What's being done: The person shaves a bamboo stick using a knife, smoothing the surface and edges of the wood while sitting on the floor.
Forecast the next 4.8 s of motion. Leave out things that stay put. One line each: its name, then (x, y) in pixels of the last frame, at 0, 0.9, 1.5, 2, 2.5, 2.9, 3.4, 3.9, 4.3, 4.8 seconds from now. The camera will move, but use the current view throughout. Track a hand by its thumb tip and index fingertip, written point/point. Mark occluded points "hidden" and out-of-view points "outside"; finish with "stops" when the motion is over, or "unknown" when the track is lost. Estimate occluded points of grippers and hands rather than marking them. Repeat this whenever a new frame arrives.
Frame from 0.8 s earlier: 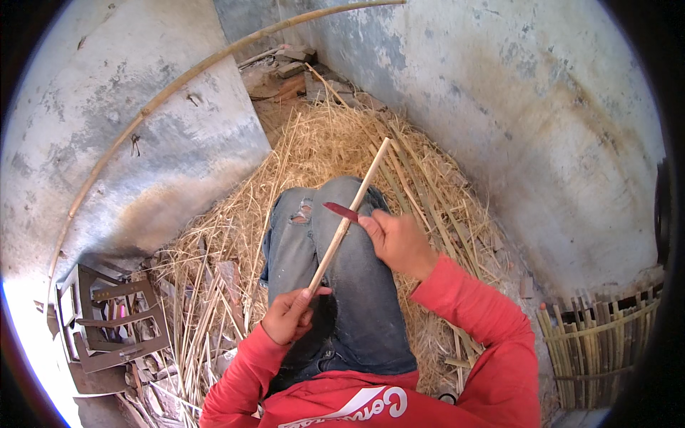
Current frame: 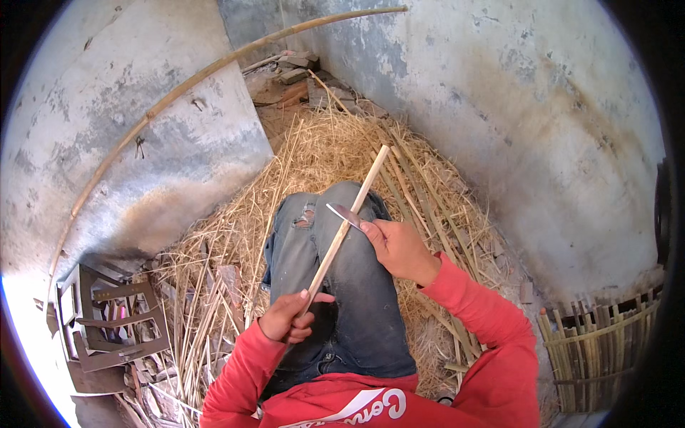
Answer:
small knife: (356, 223) (399, 159) (391, 163) (382, 172) (354, 226) (373, 198) (356, 219) (350, 227) (350, 224) (351, 231)
left hand: (304, 290)/(329, 301) (315, 295)/(319, 283) (315, 294)/(319, 282) (314, 294)/(325, 286) (311, 294)/(324, 289) (310, 292)/(324, 289) (304, 292)/(322, 293) (300, 294)/(321, 297) (295, 292)/(319, 299) (298, 288)/(321, 293)
right hand: (372, 215)/(379, 229) (405, 169)/(412, 181) (394, 177)/(400, 188) (387, 189)/(395, 201) (368, 224)/(378, 236) (380, 206)/(390, 217) (371, 220)/(381, 229) (365, 225)/(376, 237) (362, 229)/(373, 238) (361, 232)/(367, 244)

